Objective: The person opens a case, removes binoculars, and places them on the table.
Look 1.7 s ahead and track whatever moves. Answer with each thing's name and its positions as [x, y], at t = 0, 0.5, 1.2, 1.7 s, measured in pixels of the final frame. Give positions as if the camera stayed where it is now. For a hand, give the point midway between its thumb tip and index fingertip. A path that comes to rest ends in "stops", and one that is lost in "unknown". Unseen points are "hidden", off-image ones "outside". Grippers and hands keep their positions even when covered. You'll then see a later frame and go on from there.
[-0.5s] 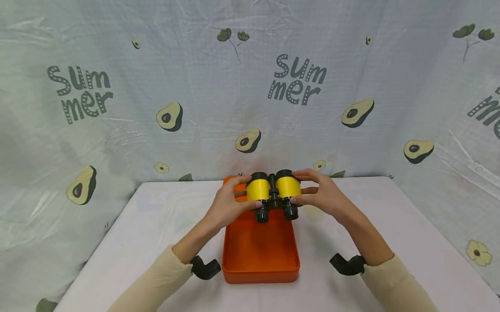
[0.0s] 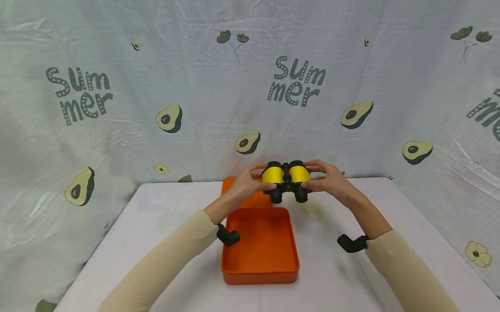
yellow and black binoculars: [286, 180] [295, 180] [301, 190] [302, 193]
left hand: [268, 175] [278, 175] [286, 187] [285, 188]
right hand: [299, 174] [305, 174] [311, 185] [311, 187]

